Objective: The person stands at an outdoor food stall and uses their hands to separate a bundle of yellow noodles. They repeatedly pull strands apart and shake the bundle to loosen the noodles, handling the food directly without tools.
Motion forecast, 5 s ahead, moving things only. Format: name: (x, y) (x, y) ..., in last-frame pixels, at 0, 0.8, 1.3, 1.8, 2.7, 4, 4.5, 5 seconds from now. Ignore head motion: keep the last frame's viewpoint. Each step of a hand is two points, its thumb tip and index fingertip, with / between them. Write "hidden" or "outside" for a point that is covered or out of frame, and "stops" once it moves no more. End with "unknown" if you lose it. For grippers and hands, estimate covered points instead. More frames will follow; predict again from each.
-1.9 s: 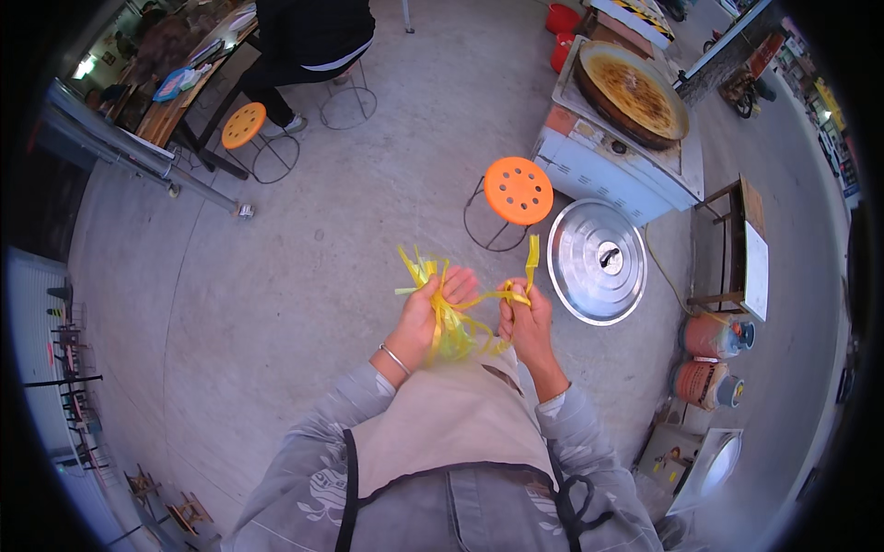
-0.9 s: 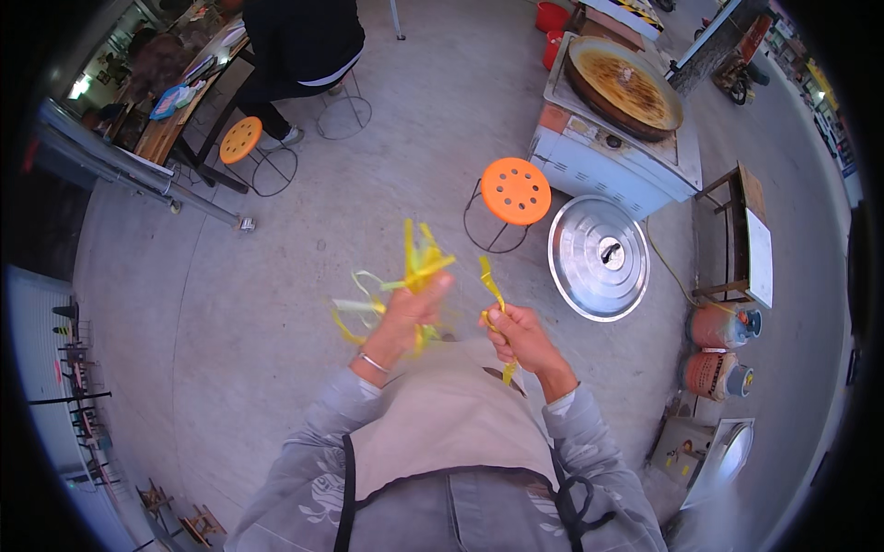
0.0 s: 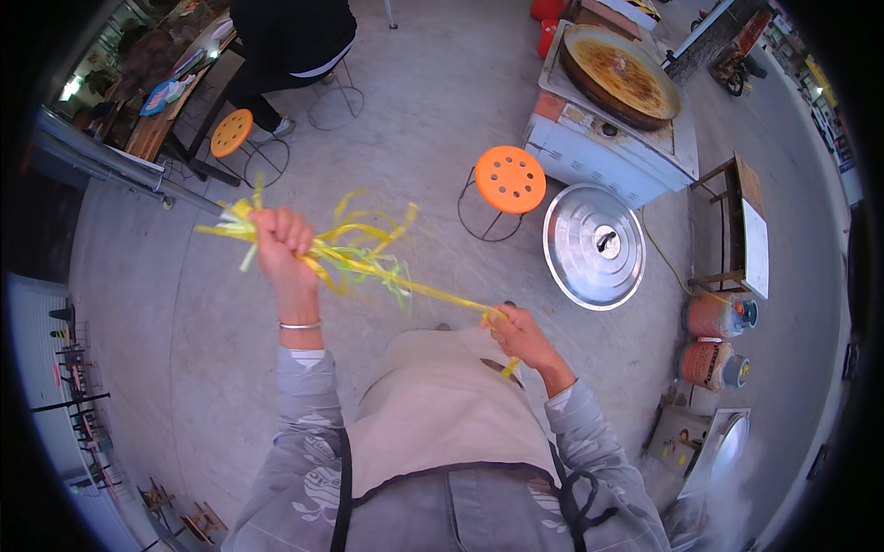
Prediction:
bundle of yellow and green noodle-like strips: (325, 248) (441, 289) (424, 288) (390, 299) (415, 285) (467, 313) (471, 319) (428, 301)
left hand: (258, 210)/(273, 235) (469, 281)/(469, 277) (425, 261)/(429, 279) (374, 254)/(379, 265) (405, 244)/(422, 248) (477, 323)/(491, 335) (480, 337)/(492, 344) (441, 268)/(466, 266)
right hand: (492, 318)/(485, 326) (477, 282)/(474, 271) (474, 290)/(480, 271) (560, 267)/(561, 271) (498, 358)/(502, 353) (497, 275)/(500, 281) (497, 286)/(508, 286) (511, 330)/(525, 319)

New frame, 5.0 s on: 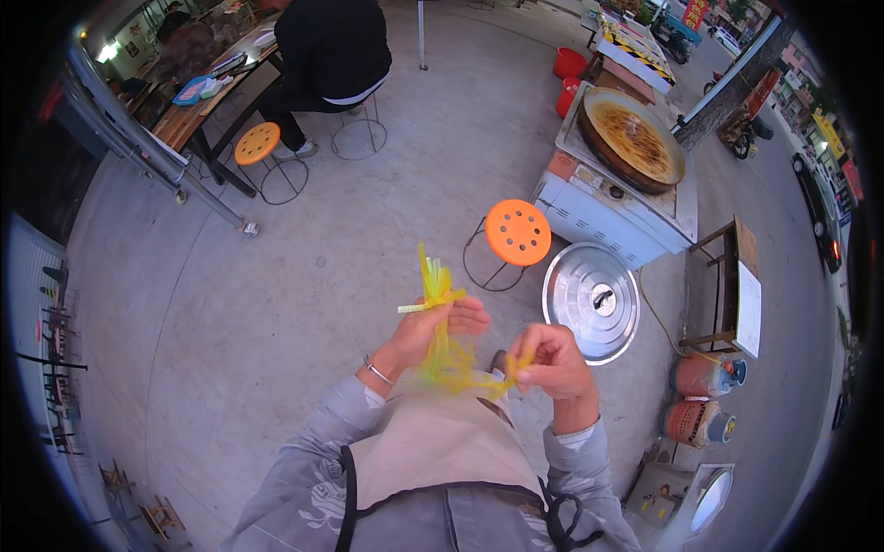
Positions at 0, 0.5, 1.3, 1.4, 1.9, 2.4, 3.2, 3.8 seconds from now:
bundle of yellow and green noodle-like strips: (441, 331) (462, 331) (470, 336) (470, 336) (475, 339) stops
left hand: (454, 303)/(477, 305) (474, 324)/(488, 327) (474, 328)/(487, 344) (474, 323)/(490, 343) (474, 308)/(493, 337) (484, 328)/(484, 360) (464, 313)/(484, 333) (474, 303)/(489, 288)
right hand: (516, 362)/(529, 355) (486, 324)/(494, 312) (467, 348)/(461, 322) (468, 344)/(463, 325) (486, 319)/(475, 314) (493, 310)/(466, 315) (509, 303)/(494, 314) (467, 321)/(470, 312)

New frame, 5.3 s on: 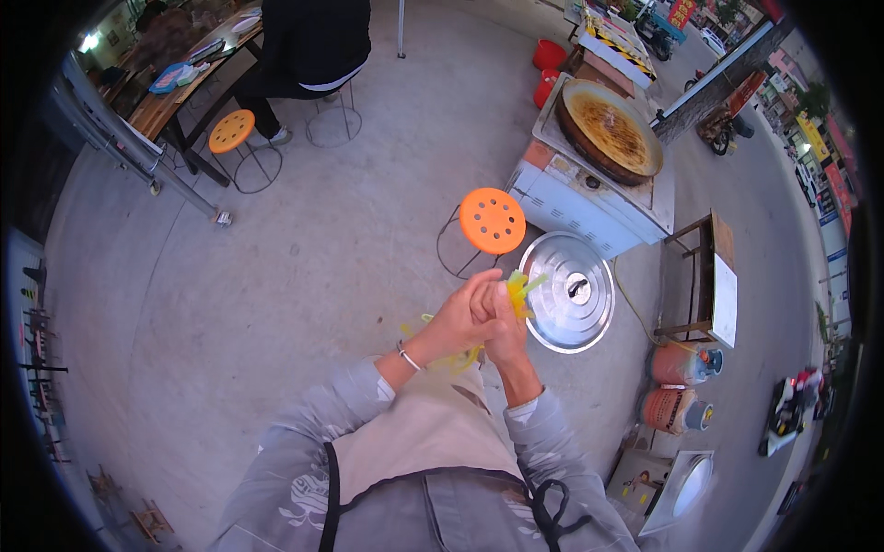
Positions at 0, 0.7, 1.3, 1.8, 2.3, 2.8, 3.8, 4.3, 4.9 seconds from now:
bundle of yellow and green noodle-like strips: (497, 310) (472, 316) (468, 312) (465, 319) (467, 313) (474, 315) (464, 315) (454, 314) (465, 320)
left hand: (507, 328)/(500, 272) (480, 324)/(478, 342) (471, 321)/(471, 326) (472, 328)/(474, 319) (473, 321)/(480, 331) (479, 325)/(486, 340) (465, 321)/(490, 331) (453, 308)/(482, 325) (465, 321)/(487, 339)
right hand: (489, 293)/(482, 299) (527, 289)/(522, 272) (505, 315)/(503, 300) (486, 322)/(486, 313) (488, 322)/(500, 286) (472, 326)/(462, 284) (492, 301)/(497, 296) (503, 314)/(510, 297) (499, 303)/(502, 295)

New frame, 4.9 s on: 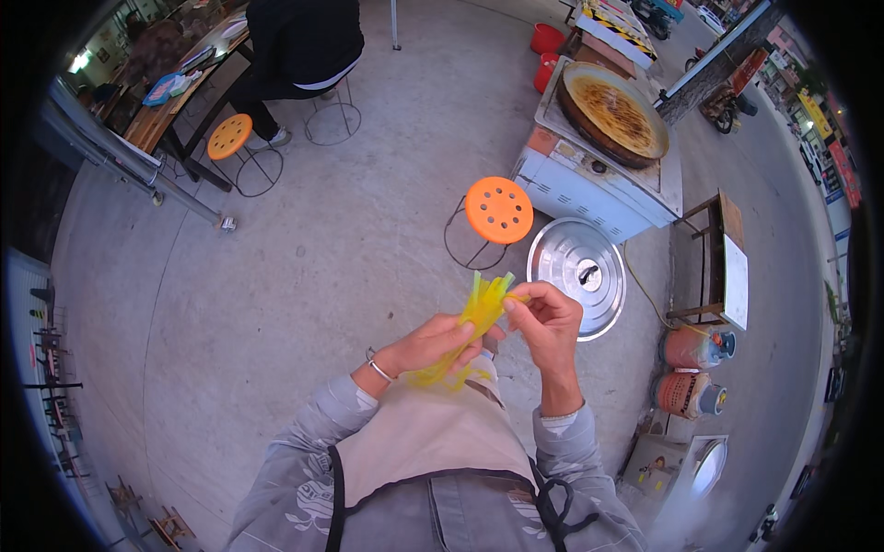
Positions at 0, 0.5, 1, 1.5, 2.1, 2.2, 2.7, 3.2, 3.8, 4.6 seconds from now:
bundle of yellow and green noodle-like strips: (474, 322) (475, 317) (478, 318) (477, 318) (476, 314) (474, 305) (482, 300) (479, 302) (488, 310) (491, 301)
left hand: (474, 323)/(498, 338) (476, 321)/(486, 333) (480, 327)/(490, 338) (478, 327)/(485, 342) (477, 321)/(479, 333) (470, 311)/(470, 333) (486, 307)/(478, 328) (480, 305)/(481, 328) (489, 313)/(491, 336) (496, 314)/(499, 305)
right hand: (509, 303)/(511, 295) (518, 305)/(521, 292) (511, 310)/(516, 292) (516, 303)/(523, 283) (510, 299)/(514, 280) (517, 296)/(525, 262) (490, 288)/(464, 276) (517, 287)/(530, 265) (515, 295)/(521, 292) (512, 269)/(496, 300)

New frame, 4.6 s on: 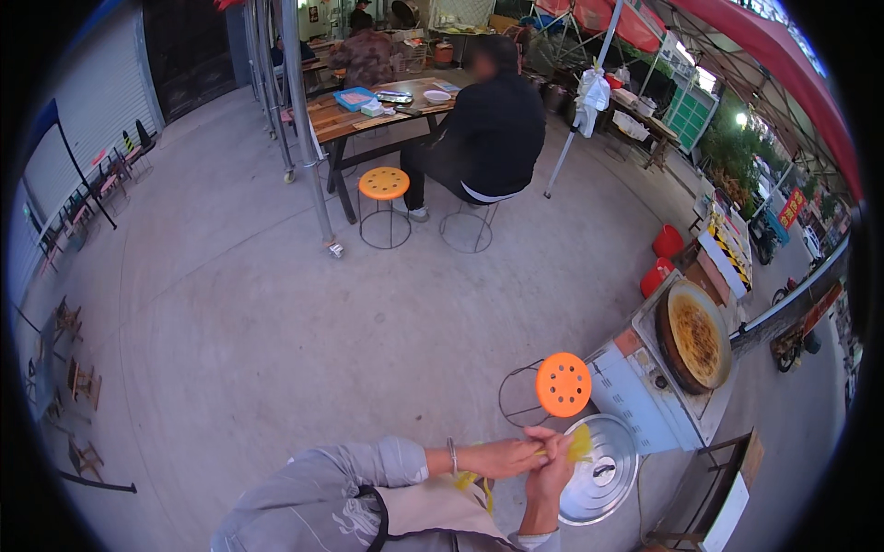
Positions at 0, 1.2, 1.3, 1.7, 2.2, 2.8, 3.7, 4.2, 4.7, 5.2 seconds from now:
bundle of yellow and green noodle-like strips: (546, 451) (571, 437) (578, 437) (557, 427) (560, 416) (527, 366) (519, 358) (510, 402) (472, 415) (491, 457)
left hand: (544, 462)/(547, 457) (452, 411)/(465, 398) (459, 399)/(476, 382) (566, 435)/(578, 406) (554, 415)/(549, 432) (522, 357)/(509, 377) (524, 346)/(522, 364) (511, 368)/(505, 385) (481, 419)/(473, 414) (519, 432)/(503, 437)
right hand: (574, 436)/(550, 452) (618, 409)/(603, 431) (636, 409)/(617, 429) (594, 387)/(579, 417) (626, 367)/(608, 396) (619, 344)/(598, 345) (515, 403)/(529, 371) (525, 426)/(526, 420) (489, 451)/(512, 408) (486, 444)/(484, 419)

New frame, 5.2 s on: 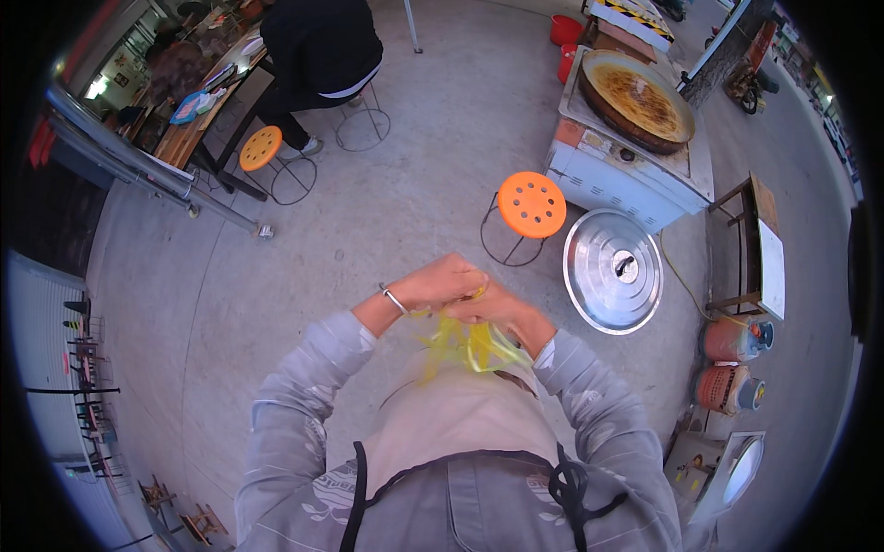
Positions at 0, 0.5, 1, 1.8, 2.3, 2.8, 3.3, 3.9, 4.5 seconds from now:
bundle of yellow and green noodle-like strips: (467, 328) (484, 292) (474, 308) (386, 264) (381, 275) (407, 284) (432, 292) (439, 291) (450, 289)
left hand: (480, 285)/(466, 300) (461, 279)/(458, 297) (427, 267)/(447, 244) (317, 208)/(324, 218) (342, 196)/(347, 219) (358, 209)/(367, 232) (394, 217)/(402, 245) (406, 220)/(410, 250) (425, 226)/(428, 250)
right hand: (449, 319)/(435, 294) (488, 303)/(479, 290) (464, 304)/(479, 332) (521, 295)/(517, 306) (500, 294)/(487, 271) (488, 291)/(483, 271) (468, 303)/(471, 295) (506, 280)/(498, 278) (478, 297)/(488, 270)

